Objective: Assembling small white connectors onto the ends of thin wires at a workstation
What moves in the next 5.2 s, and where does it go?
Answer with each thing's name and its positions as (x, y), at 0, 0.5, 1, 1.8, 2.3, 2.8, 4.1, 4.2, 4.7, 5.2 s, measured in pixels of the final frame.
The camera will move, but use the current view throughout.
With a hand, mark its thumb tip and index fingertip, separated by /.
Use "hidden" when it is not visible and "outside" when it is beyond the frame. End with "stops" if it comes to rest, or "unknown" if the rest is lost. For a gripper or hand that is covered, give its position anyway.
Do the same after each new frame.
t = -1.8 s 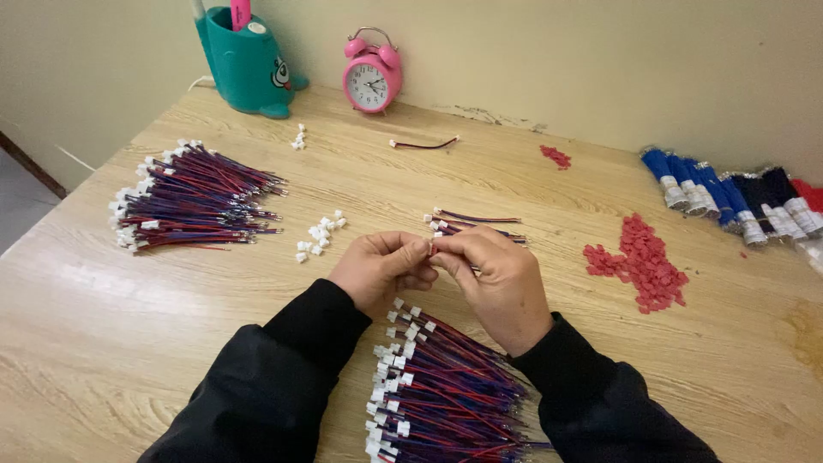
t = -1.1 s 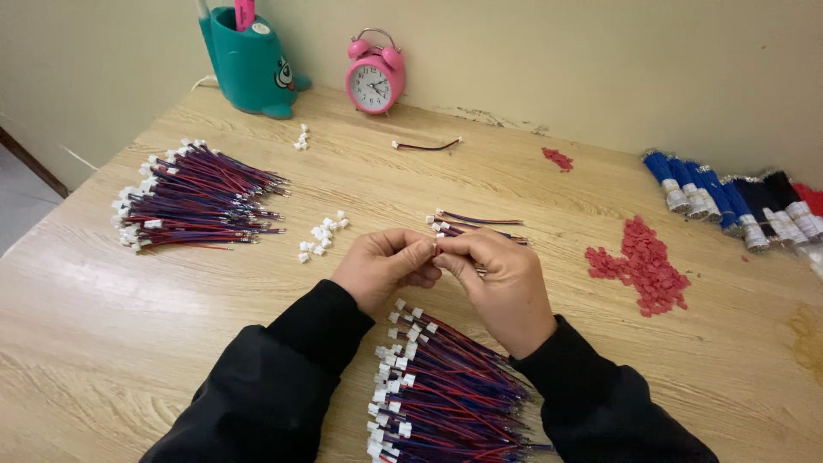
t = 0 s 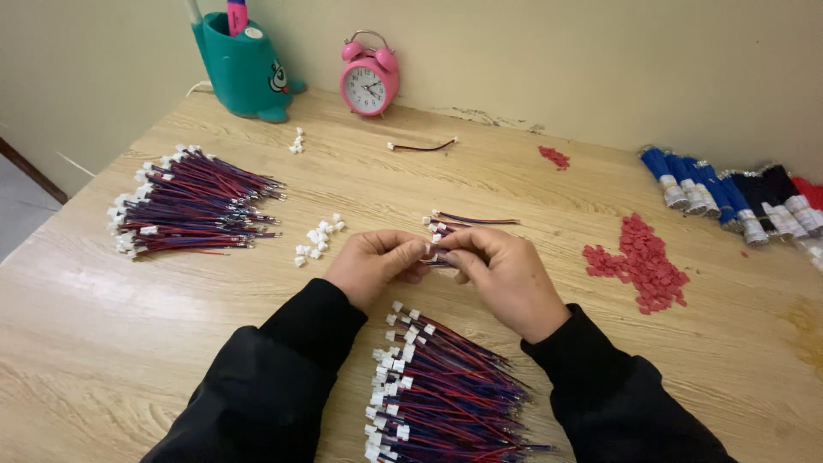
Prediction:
red and blue wire with white connector: (450, 260) (478, 271) (477, 267) (477, 267) (477, 267) hidden hidden hidden hidden hidden
red and blue wire with white connector: hidden (427, 325) (464, 315) (459, 304) (434, 267) (440, 263) (434, 260) (434, 260) (437, 270) (437, 276)
small red clip: hidden hidden hidden hidden (587, 254) (453, 266) (429, 258) (429, 259) (433, 268) (434, 275)
left hand: (420, 245)/(426, 243) (426, 253)/(431, 238) (436, 278)/(444, 268) (428, 264)/(436, 257) (428, 262)/(433, 245) (431, 258)/(434, 247) (431, 253)/(429, 232) (431, 254)/(430, 231) (437, 267)/(438, 237) (435, 275)/(438, 242)
right hand: (448, 256)/(439, 246) (433, 335)/(453, 328) (453, 287)/(463, 291) (588, 281)/(588, 279) (580, 281)/(591, 282) (459, 280)/(451, 257) (429, 268)/(420, 255) (427, 266)/(420, 253) (432, 273)/(426, 264) (440, 277)/(432, 274)

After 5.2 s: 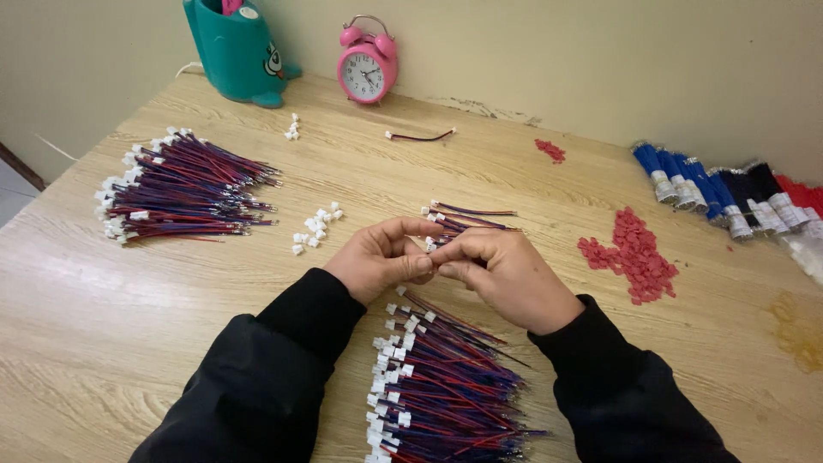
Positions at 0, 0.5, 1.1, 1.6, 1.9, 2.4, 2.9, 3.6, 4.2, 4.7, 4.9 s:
red and blue wire with white connector: (435, 264) (439, 263) (437, 250) (477, 214) (474, 212) (474, 212) (474, 212) (474, 212) (474, 212) hidden hidden
red and blue wire with white connector: (449, 318) (449, 318) (449, 318) (445, 316) (445, 312) (474, 275) (473, 278) (468, 274) (438, 255) (442, 252) (447, 249)
small red clip: hidden hidden hidden hidden hidden hidden hidden (555, 212) (444, 253) (445, 246) (447, 245)
left hand: (433, 263)/(435, 230) (439, 261)/(442, 225) (436, 250)/(437, 219) (397, 299)/(401, 260) (397, 292)/(400, 280) (424, 278)/(435, 263) (422, 255)/(430, 246) (422, 255)/(430, 243) (436, 256)/(437, 234) (431, 249)/(433, 237) (435, 249)/(437, 237)
right hand: (439, 264)/(432, 261) (435, 263)/(434, 261) (442, 254)/(434, 248) (504, 219)/(495, 213) (580, 242)/(578, 242) (591, 213)/(592, 212) (579, 246)/(580, 242) (560, 217)/(554, 211) (451, 270)/(445, 245) (449, 251)/(446, 240) (449, 254)/(445, 241)

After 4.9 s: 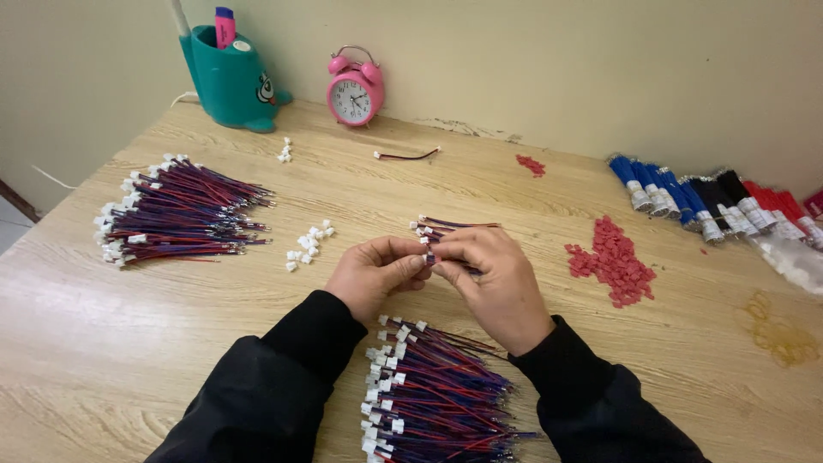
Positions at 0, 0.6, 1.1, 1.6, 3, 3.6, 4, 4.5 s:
left hand: (423, 261)/(425, 249) (425, 260)/(424, 246) (425, 265)/(423, 245) (424, 265)/(423, 241) (429, 267)/(431, 266) stops

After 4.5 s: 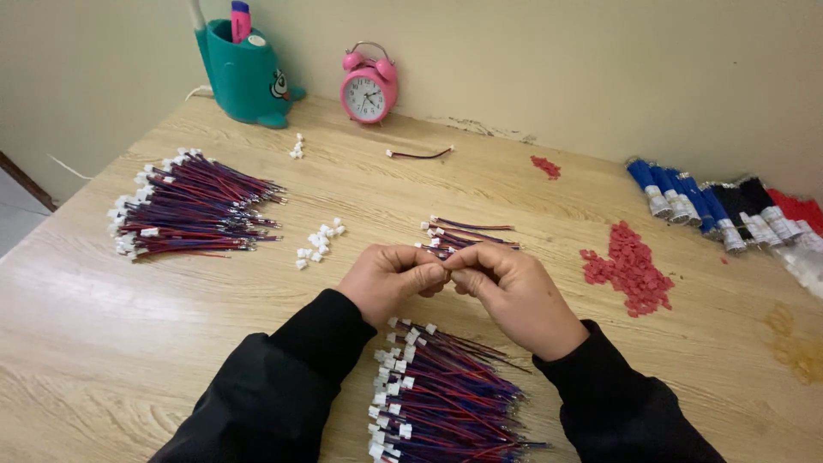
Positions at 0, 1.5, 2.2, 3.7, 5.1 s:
red and blue wire with white connector: (447, 273) (479, 271) (479, 271) hidden hidden
red and blue wire with white connector: hidden (446, 336) (478, 330) (450, 278) (441, 269)
left hand: (447, 269)/(446, 269) (440, 263)/(438, 235) (447, 305)/(454, 288) (443, 271)/(444, 263) (438, 260)/(438, 240)
right hand: (451, 270)/(442, 264) (452, 344)/(466, 337) (577, 244)/(584, 246) (452, 268)/(451, 270) (437, 277)/(433, 268)

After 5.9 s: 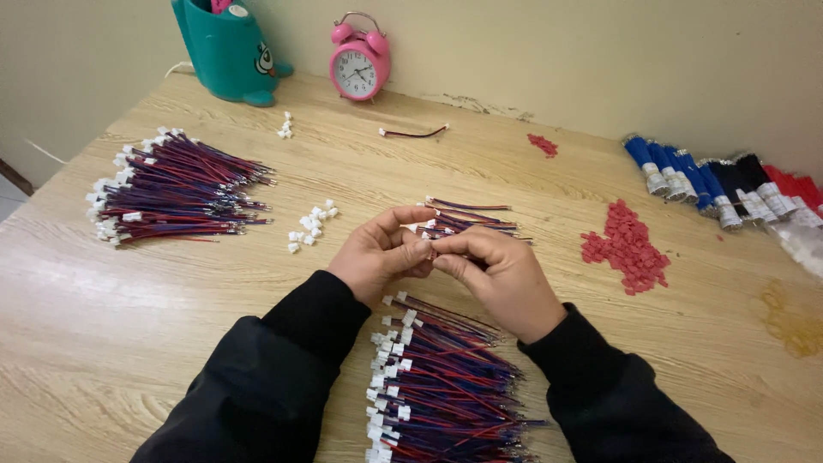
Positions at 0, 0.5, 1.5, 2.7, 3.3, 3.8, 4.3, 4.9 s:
red and blue wire with white connector: (435, 252) (441, 259) (483, 233) hidden hidden hidden hidden hidden
red and blue wire with white connector: hidden hidden (458, 282) (465, 286) (442, 255) stops
small red clip: hidden hidden hidden (517, 210) (452, 245) (446, 245) stops
left hand: (433, 246)/(432, 216) (440, 252)/(445, 228) (431, 262)/(435, 255) (430, 254)/(435, 245) (434, 246)/(437, 234) (438, 248)/(436, 227) (436, 248)/(436, 225) (435, 246)/(433, 219)
right hand: (437, 259)/(428, 248) (437, 261)/(437, 255) (455, 270)/(459, 265) (523, 215)/(516, 207) (446, 256)/(442, 230) (445, 253)/(437, 233) (441, 254)/(437, 242) (436, 260)/(436, 243)

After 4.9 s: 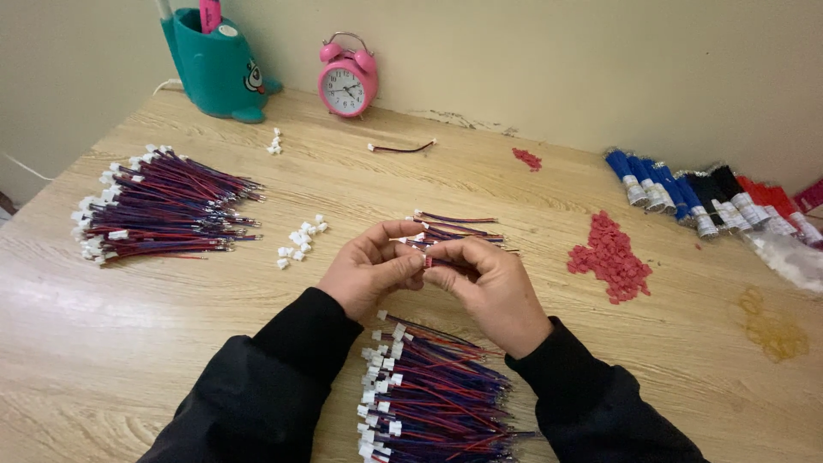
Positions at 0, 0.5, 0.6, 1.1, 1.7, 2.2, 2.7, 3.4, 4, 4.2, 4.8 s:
red and blue wire with white connector: (430, 262) (428, 263) (428, 263) (428, 275) (432, 281) (442, 270) (465, 271) stops
red and blue wire with white connector: (431, 329) (431, 329) (431, 329) (431, 329) (431, 329) (431, 329) (429, 324) (455, 285) (456, 301) (456, 298) (449, 290)
small red clip: (428, 261) (429, 262) (428, 262) (427, 274) (432, 278) hidden hidden hidden hidden hidden hidden
small red clip: hidden hidden hidden hidden hidden hidden hidden hidden hidden (575, 240) (523, 225)
left hand: (422, 259)/(419, 232) (425, 263)/(422, 232) (424, 261)/(422, 232) (425, 273)/(427, 240) (428, 280)/(434, 248) (424, 266)/(425, 234) (418, 254)/(418, 246) (418, 280)/(423, 263) (422, 275)/(427, 265) (420, 276)/(425, 266) (417, 268)/(425, 255)
right hand: (423, 273)/(422, 257) (428, 264)/(424, 256) (426, 263)/(424, 256) (431, 276)/(425, 268) (433, 281)/(431, 274) (445, 266)/(439, 259) (428, 317)/(438, 315) (575, 268)/(576, 259) (574, 256)/(571, 251) (577, 251)/(569, 241) (526, 234)/(523, 221)

